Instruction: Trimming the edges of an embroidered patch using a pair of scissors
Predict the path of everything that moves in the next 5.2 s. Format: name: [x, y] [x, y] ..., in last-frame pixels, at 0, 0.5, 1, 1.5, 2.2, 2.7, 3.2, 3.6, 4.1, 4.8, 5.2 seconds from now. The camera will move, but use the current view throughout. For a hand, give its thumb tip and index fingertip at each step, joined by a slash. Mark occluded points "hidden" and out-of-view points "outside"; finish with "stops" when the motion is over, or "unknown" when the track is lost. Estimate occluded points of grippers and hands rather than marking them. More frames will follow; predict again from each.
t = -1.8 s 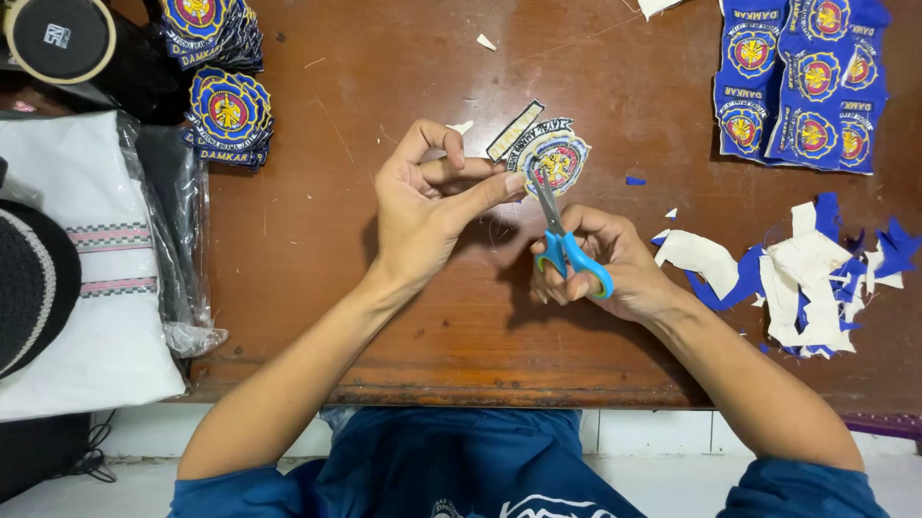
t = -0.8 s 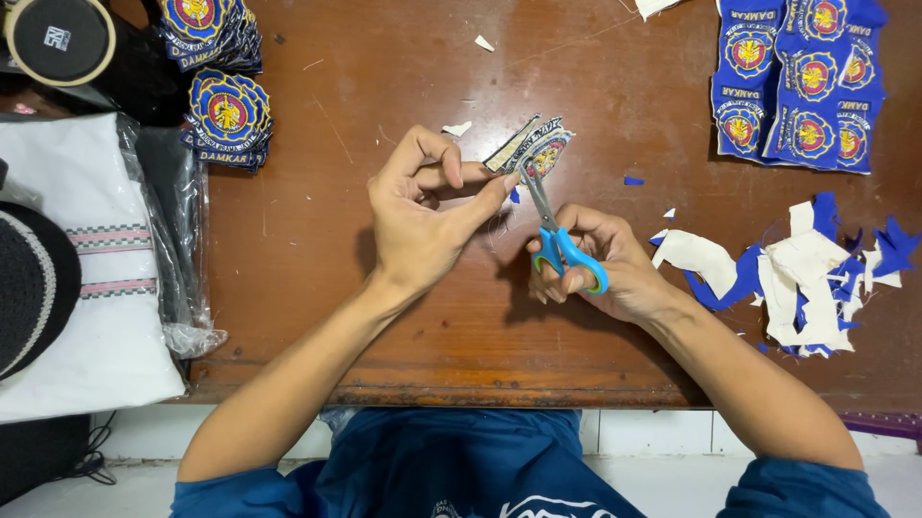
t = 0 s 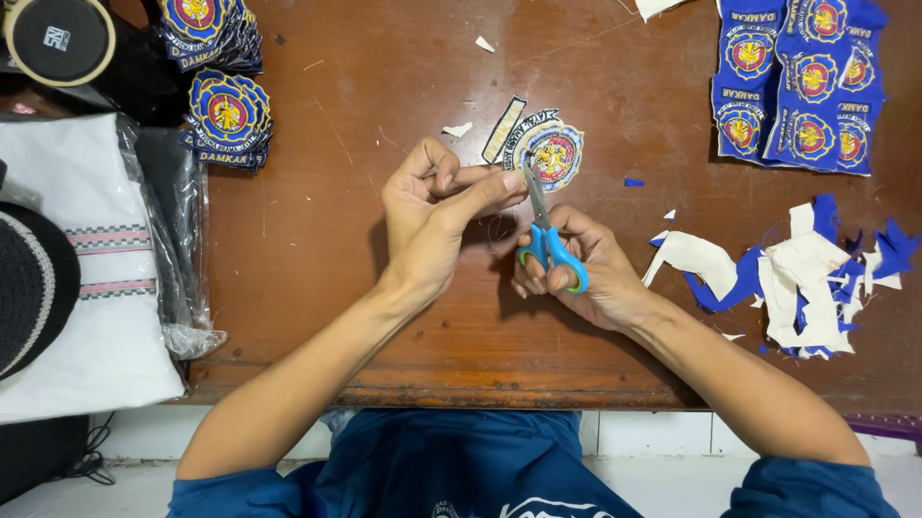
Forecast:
round embroidered patch: [540, 150] [541, 153] [569, 190] [571, 196] [563, 198] [539, 170] [541, 171] [541, 171] [538, 166] [569, 180] [584, 170]
blue-handled scissors: [545, 227] [600, 202] [635, 169] [622, 204] [618, 199] [567, 242] [558, 239] [558, 237] [558, 237] [641, 161] [661, 157]
left hand: [520, 174]/[457, 185] [521, 175]/[460, 185] [543, 212]/[531, 195] [557, 212]/[557, 192] [545, 211]/[534, 194] [517, 187]/[502, 168] [515, 180]/[503, 172] [514, 179]/[505, 177] [509, 175]/[503, 177] [528, 198]/[521, 185] [514, 219]/[519, 193]
right hand: [546, 286]/[540, 241] [571, 247]/[600, 215] [580, 199]/[621, 171] [571, 221]/[619, 193] [571, 220]/[622, 193] [562, 300]/[572, 266] [562, 289]/[568, 270] [563, 287]/[573, 271] [563, 286]/[574, 268] [592, 193]/[644, 165] [602, 190]/[667, 164]

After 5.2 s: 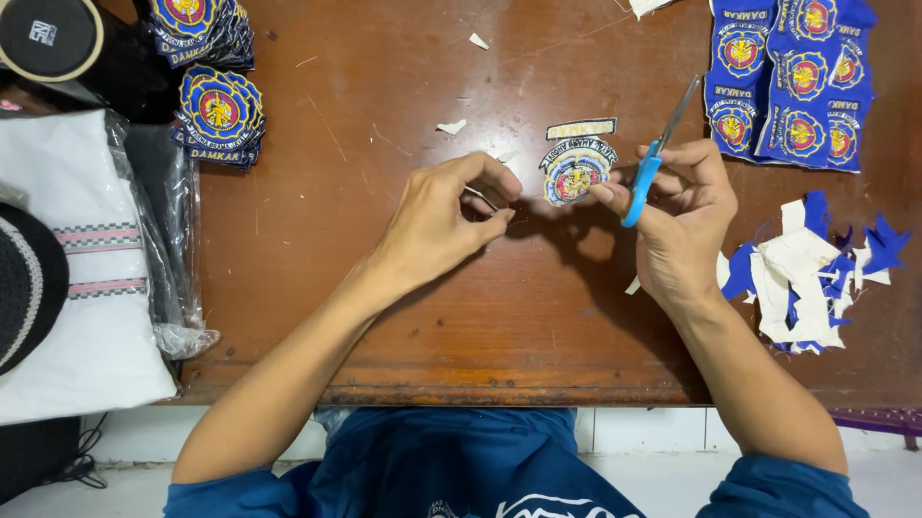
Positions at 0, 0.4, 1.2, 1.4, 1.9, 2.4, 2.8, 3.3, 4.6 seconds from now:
round embroidered patch: [578, 167] [569, 176] [566, 197] [565, 199] [579, 184] [567, 189] [540, 215] [493, 169] [493, 174]
blue-handled scissors: [654, 154] [647, 163] [641, 170] [643, 173] [660, 159] [654, 161] [615, 183] [573, 236] [564, 237]
left hand: [508, 216]/[513, 190] [538, 205]/[538, 178] [530, 207]/[535, 192] [524, 204]/[530, 194] [518, 180]/[521, 177] [540, 212]/[541, 195] [550, 240]/[548, 180] [510, 181]/[494, 156] [507, 186]/[496, 156]
right hand: [596, 186]/[661, 160] [588, 196]/[648, 168] [582, 204]/[643, 177] [583, 207]/[643, 178] [598, 189]/[655, 170] [597, 189]/[632, 168] [567, 219]/[607, 188] [571, 305]/[568, 257] [589, 284]/[555, 264]

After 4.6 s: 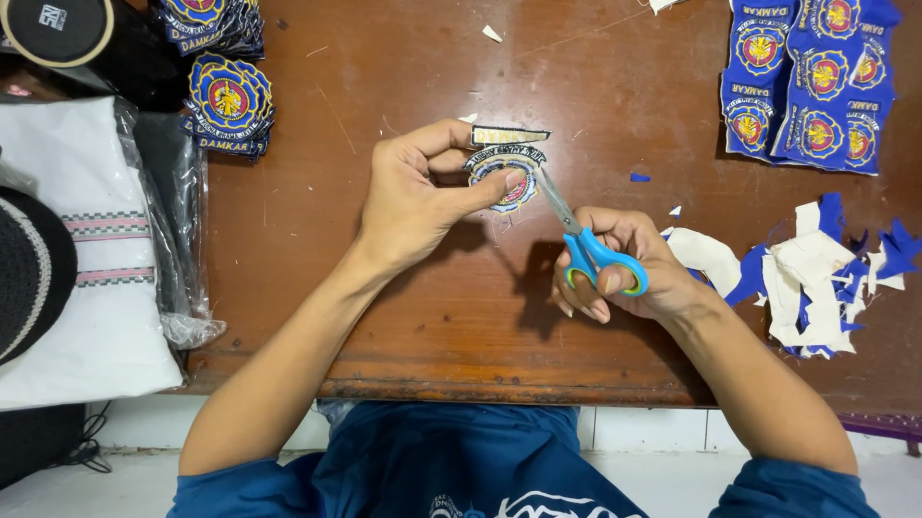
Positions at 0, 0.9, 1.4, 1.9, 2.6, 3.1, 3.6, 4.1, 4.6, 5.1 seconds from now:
round embroidered patch: [507, 170] [505, 174] [506, 173] [504, 172] [503, 168] [506, 166] [509, 170] [542, 193] [549, 182] [554, 184]
blue-handled scissors: [576, 235] [574, 234] [573, 232] [572, 231] [563, 227] [560, 224] [608, 204] [618, 189] [593, 212] [604, 208]
left hand: [521, 182]/[511, 152] [519, 180]/[514, 152] [514, 181]/[511, 152] [518, 178]/[511, 147] [512, 178]/[509, 150] [524, 174]/[509, 146] [525, 175]/[509, 145] [559, 207]/[530, 135] [555, 215]/[564, 202] [552, 204]/[548, 198]
right hand: [601, 284]/[567, 262] [601, 284]/[567, 265] [596, 286]/[568, 261] [597, 284]/[568, 260] [579, 282]/[563, 251] [569, 283]/[547, 240] [583, 263]/[593, 216] [572, 220]/[624, 194] [582, 223]/[611, 205] [591, 224]/[618, 201]

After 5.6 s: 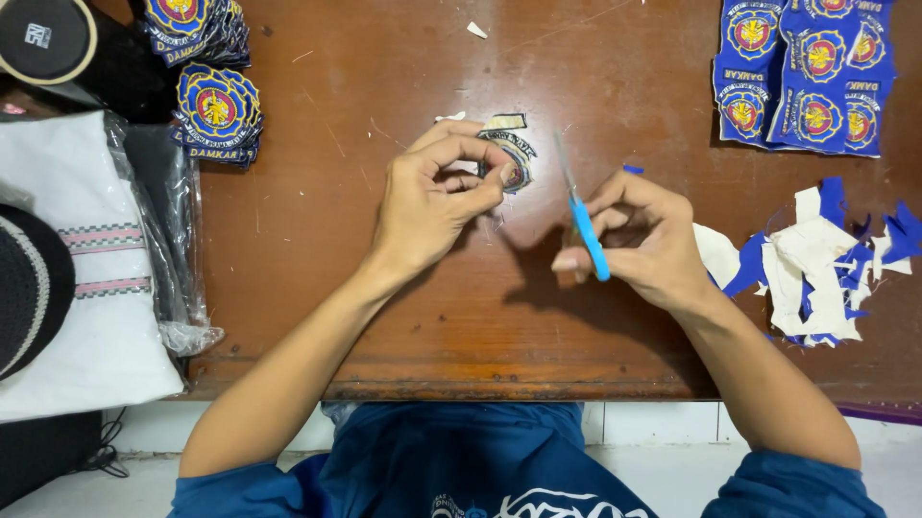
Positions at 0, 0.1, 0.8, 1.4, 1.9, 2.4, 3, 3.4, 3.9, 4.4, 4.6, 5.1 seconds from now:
round embroidered patch: [506, 154] [496, 145] [496, 140] [491, 137] [548, 179] [559, 169] [503, 188] [538, 217] [545, 225] [545, 227] [545, 227] [528, 193]
blue-handled scissors: [578, 206] [561, 225] [550, 217] [574, 199] [614, 165] [631, 154] [569, 192] [600, 178] [593, 182] [589, 184] [589, 180] [580, 208]
left hand: [503, 175]/[500, 159] [498, 166]/[495, 152] [497, 168]/[495, 155] [494, 159]/[490, 148] [521, 202]/[523, 187] [485, 203]/[488, 154] [520, 184]/[514, 131] [543, 213]/[542, 161] [525, 210]/[542, 183] [521, 207]/[526, 205] [521, 207]/[523, 201] [508, 172]/[501, 162]
right hand: [556, 265]/[580, 218] [556, 288]/[571, 248] [558, 266]/[563, 252] [552, 250]/[571, 219] [570, 196]/[618, 163] [580, 188]/[634, 155] [530, 245]/[562, 195] [559, 219]/[602, 175] [558, 220]/[597, 179] [555, 217]/[590, 177] [556, 216]/[591, 174] [566, 267]/[582, 236]

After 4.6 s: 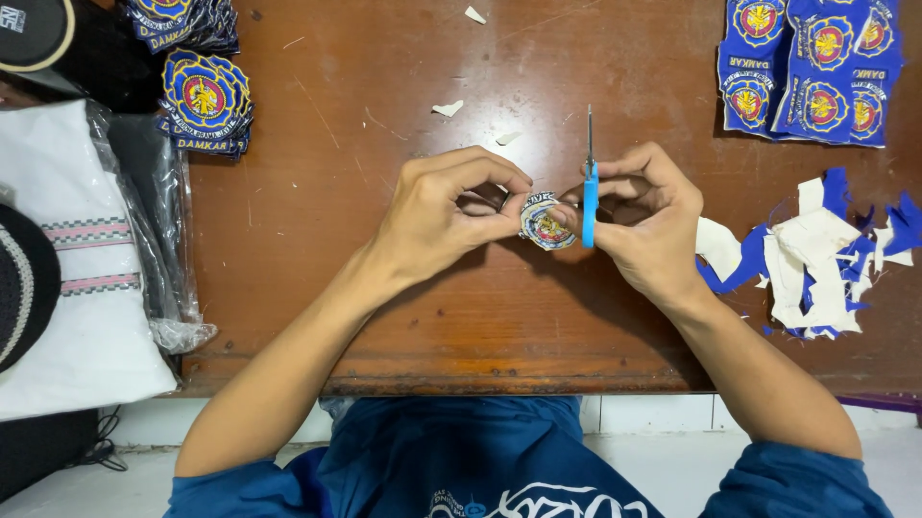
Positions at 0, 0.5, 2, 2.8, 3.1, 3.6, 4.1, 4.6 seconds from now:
round embroidered patch: [546, 222] [528, 187] [539, 166] [535, 165] [552, 196] [587, 162] [564, 187] [553, 201]
blue-handled scissors: [591, 173] [582, 202] [547, 218] [586, 213] [614, 148] [648, 132] [624, 153] [625, 157]
left hand: [522, 201]/[523, 195] [508, 164]/[501, 154] [500, 144]/[502, 139] [499, 142]/[498, 130] [526, 169]/[527, 156] [501, 194]/[494, 204] [532, 196]/[529, 153] [536, 192]/[536, 169]
right hand: [557, 210]/[593, 166] [568, 262]/[584, 230] [562, 260]/[541, 254] [584, 274]/[573, 239] [567, 195]/[616, 152] [586, 165]/[643, 136] [561, 197]/[614, 161] [571, 207]/[626, 156]

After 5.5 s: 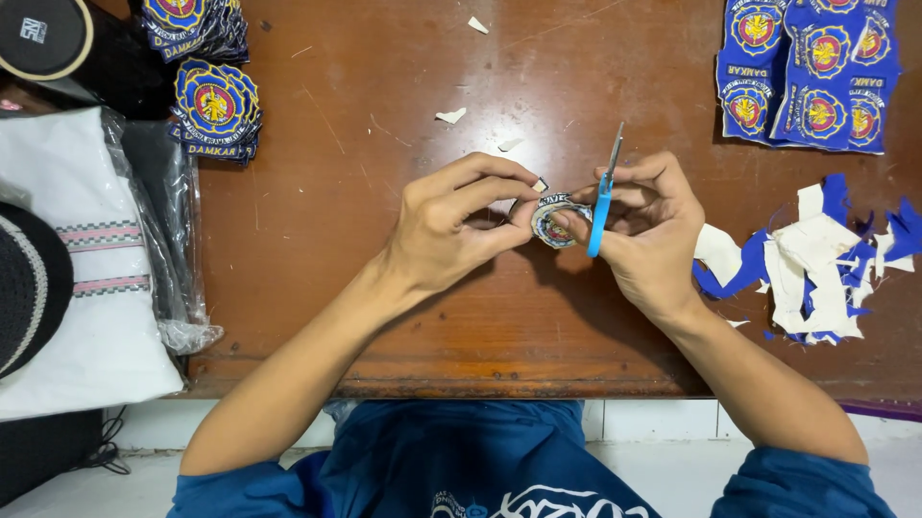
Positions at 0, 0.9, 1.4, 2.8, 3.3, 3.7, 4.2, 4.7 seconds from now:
round embroidered patch: [558, 219] [527, 201] [530, 199] [530, 192] [535, 182] stops
blue-handled scissors: [606, 184] [587, 225] [560, 227] [550, 222] stops
left hand: [534, 204]/[538, 201] [506, 174]/[502, 175] [508, 172]/[504, 173] [512, 167]/[514, 168] [507, 167]/[506, 155] stops
right hand: [559, 217]/[608, 173] [585, 288]/[590, 258] [577, 270]/[565, 268] [565, 256]/[541, 260] [566, 256]/[539, 257] [567, 255]/[542, 258] [563, 256]/[539, 257] [554, 263]/[539, 260]

